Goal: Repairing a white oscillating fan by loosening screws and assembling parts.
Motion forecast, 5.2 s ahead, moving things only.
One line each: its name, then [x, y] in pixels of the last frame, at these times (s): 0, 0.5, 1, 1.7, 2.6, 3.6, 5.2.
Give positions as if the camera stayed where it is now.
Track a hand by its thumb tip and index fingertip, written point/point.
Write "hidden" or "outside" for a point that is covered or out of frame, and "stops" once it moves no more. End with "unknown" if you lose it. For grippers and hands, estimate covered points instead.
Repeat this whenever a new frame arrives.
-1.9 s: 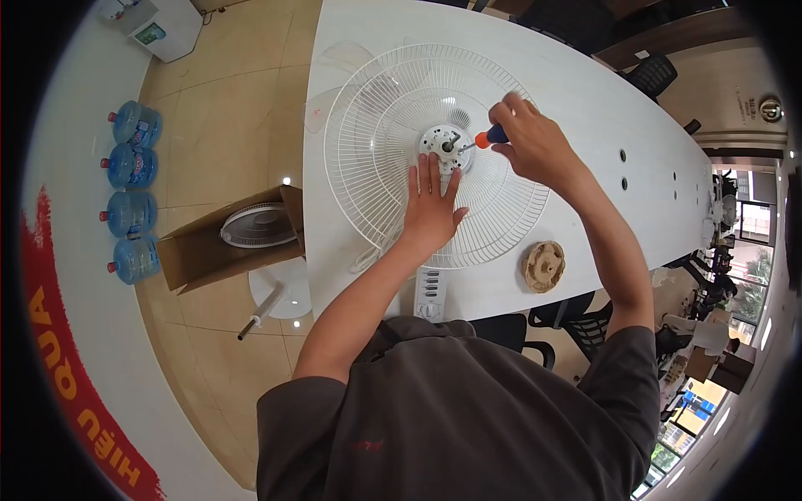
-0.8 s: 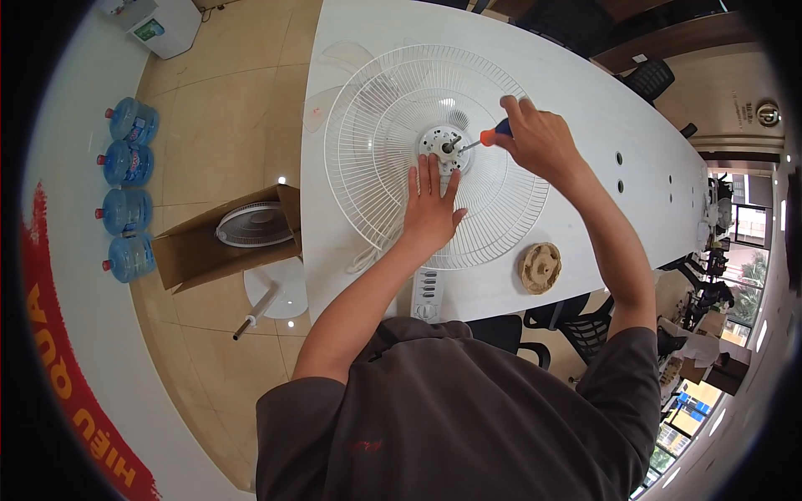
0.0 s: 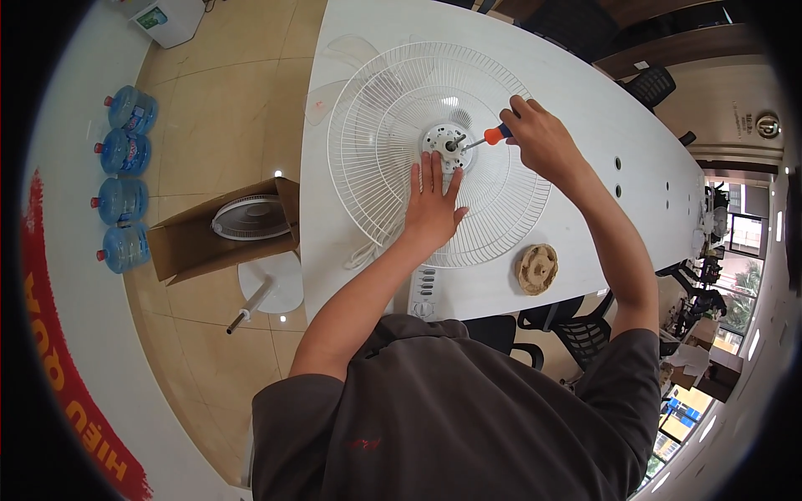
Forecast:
right hand: [513, 139]/[508, 116] [519, 140]/[518, 124] [501, 141]/[512, 124] [505, 132]/[501, 110] [503, 139]/[512, 121] [500, 136]/[495, 113] [488, 141]/[500, 124]

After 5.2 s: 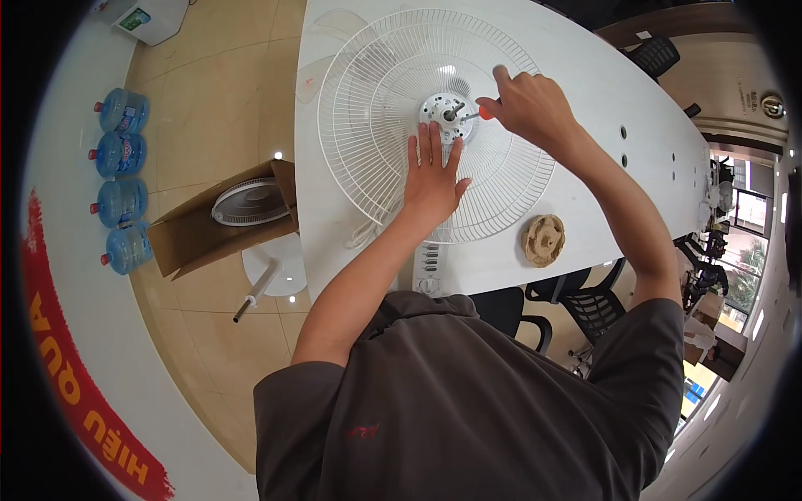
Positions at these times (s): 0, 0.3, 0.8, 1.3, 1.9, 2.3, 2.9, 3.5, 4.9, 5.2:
right hand: [490, 111]/[502, 93] [505, 112]/[491, 91] [493, 112]/[503, 99] [511, 113]/[494, 91] [495, 106]/[500, 82] [493, 111]/[500, 85] [493, 109]/[496, 79] [491, 122]/[494, 87] [506, 112]/[500, 96] [492, 108]/[501, 87]

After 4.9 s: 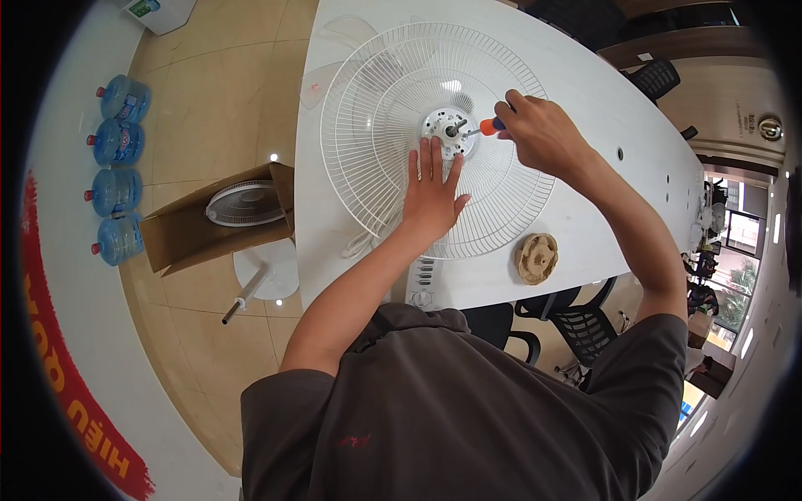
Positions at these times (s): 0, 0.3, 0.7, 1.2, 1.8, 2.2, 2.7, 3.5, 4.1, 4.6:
orange and blue screwdriver: [490, 127] [487, 126] [486, 123] [489, 123] [484, 126] [485, 122] [544, 106] [554, 193] [533, 234] [480, 235]
right hand: [510, 130]/[505, 114] [496, 125]/[507, 105] [501, 126]/[494, 105] [510, 127]/[499, 99] [491, 138]/[496, 114] [482, 133]/[501, 104] [552, 121]/[567, 104] [531, 189]/[535, 187] [526, 199]/[522, 205] [471, 214]/[483, 222]

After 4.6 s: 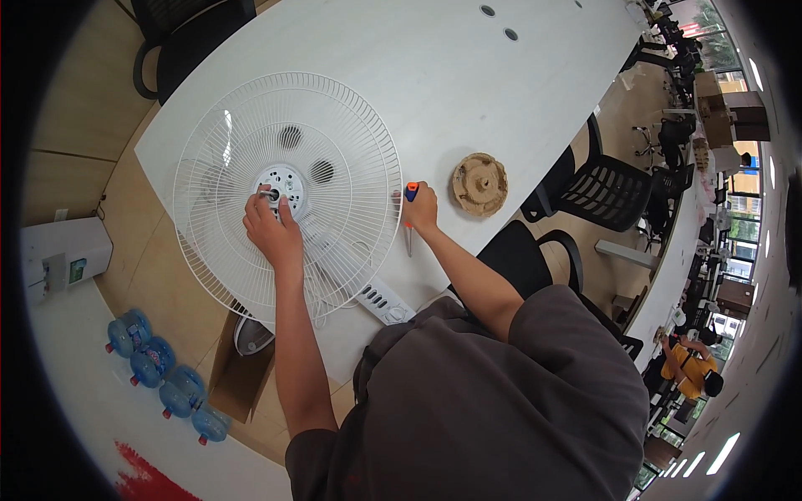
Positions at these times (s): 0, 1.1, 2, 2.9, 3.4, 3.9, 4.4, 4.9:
round tan plastic dish: [480, 184] [480, 184] [480, 184] [480, 184] [473, 183] [469, 162] [454, 170] [511, 154]
right hand: [395, 195]/[414, 189] [467, 175]/[466, 176] [464, 171]/[464, 171] [430, 176]/[431, 174] [485, 190]/[493, 192] [474, 181]/[485, 162] [455, 197]/[464, 171] [512, 168]/[516, 169]

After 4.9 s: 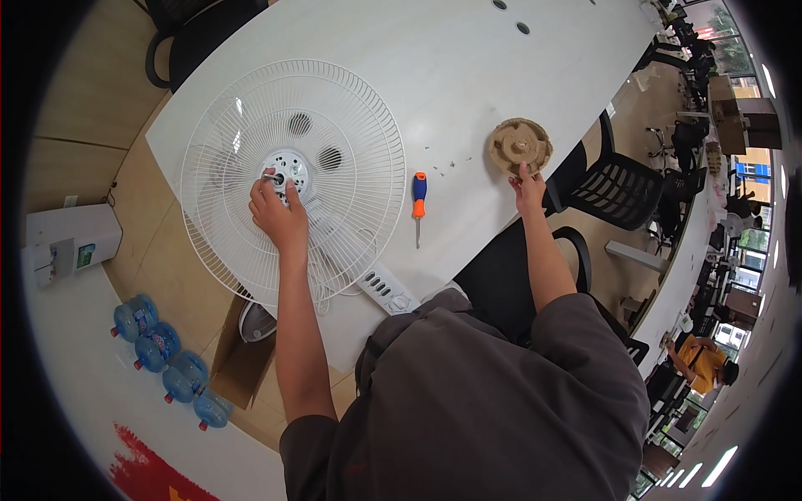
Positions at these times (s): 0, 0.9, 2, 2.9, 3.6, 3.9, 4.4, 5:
round tan plastic dish: [520, 148] [503, 149] stops
small metal screw: [469, 158] [453, 160] [296, 152] [292, 156] [300, 154] stops
left hand: [290, 184]/[271, 173] [291, 185]/[271, 177] [333, 198]/[294, 179] [340, 197]/[298, 180] stops
right hand: [521, 162]/[526, 163] [455, 163]/[457, 161] [299, 152]/[294, 146] [293, 154]/[288, 152] [299, 154]/[297, 146] [298, 154]/[294, 146] [303, 149]/[297, 150] [304, 149]/[296, 155]

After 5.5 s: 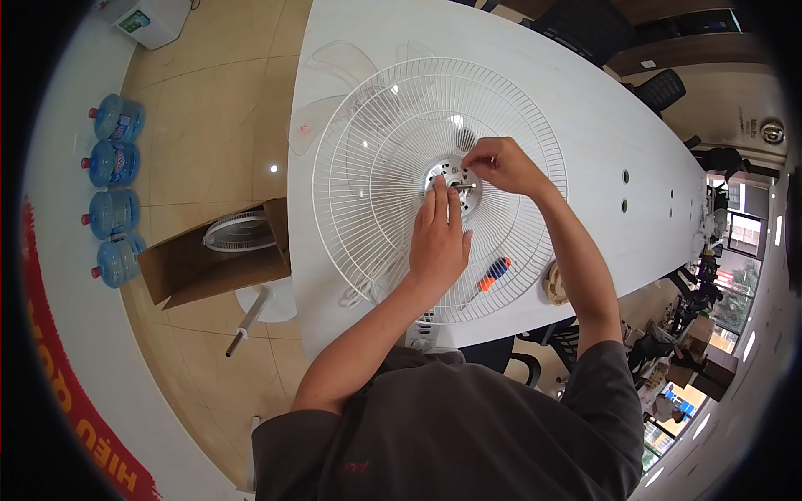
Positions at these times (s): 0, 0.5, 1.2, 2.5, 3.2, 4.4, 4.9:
orange and blue screwdriver: [487, 282] [487, 282] [579, 290] [503, 161] [495, 158] stops
left hand: [469, 235]/[453, 191] [459, 223]/[451, 179] [459, 217]/[444, 176] unknown
right hand: [477, 168]/[468, 165] [535, 249]/[529, 252] [577, 275]/[590, 278] [510, 154]/[536, 133] [500, 147]/[529, 128] [515, 162]/[523, 131] [503, 151]/[522, 120]

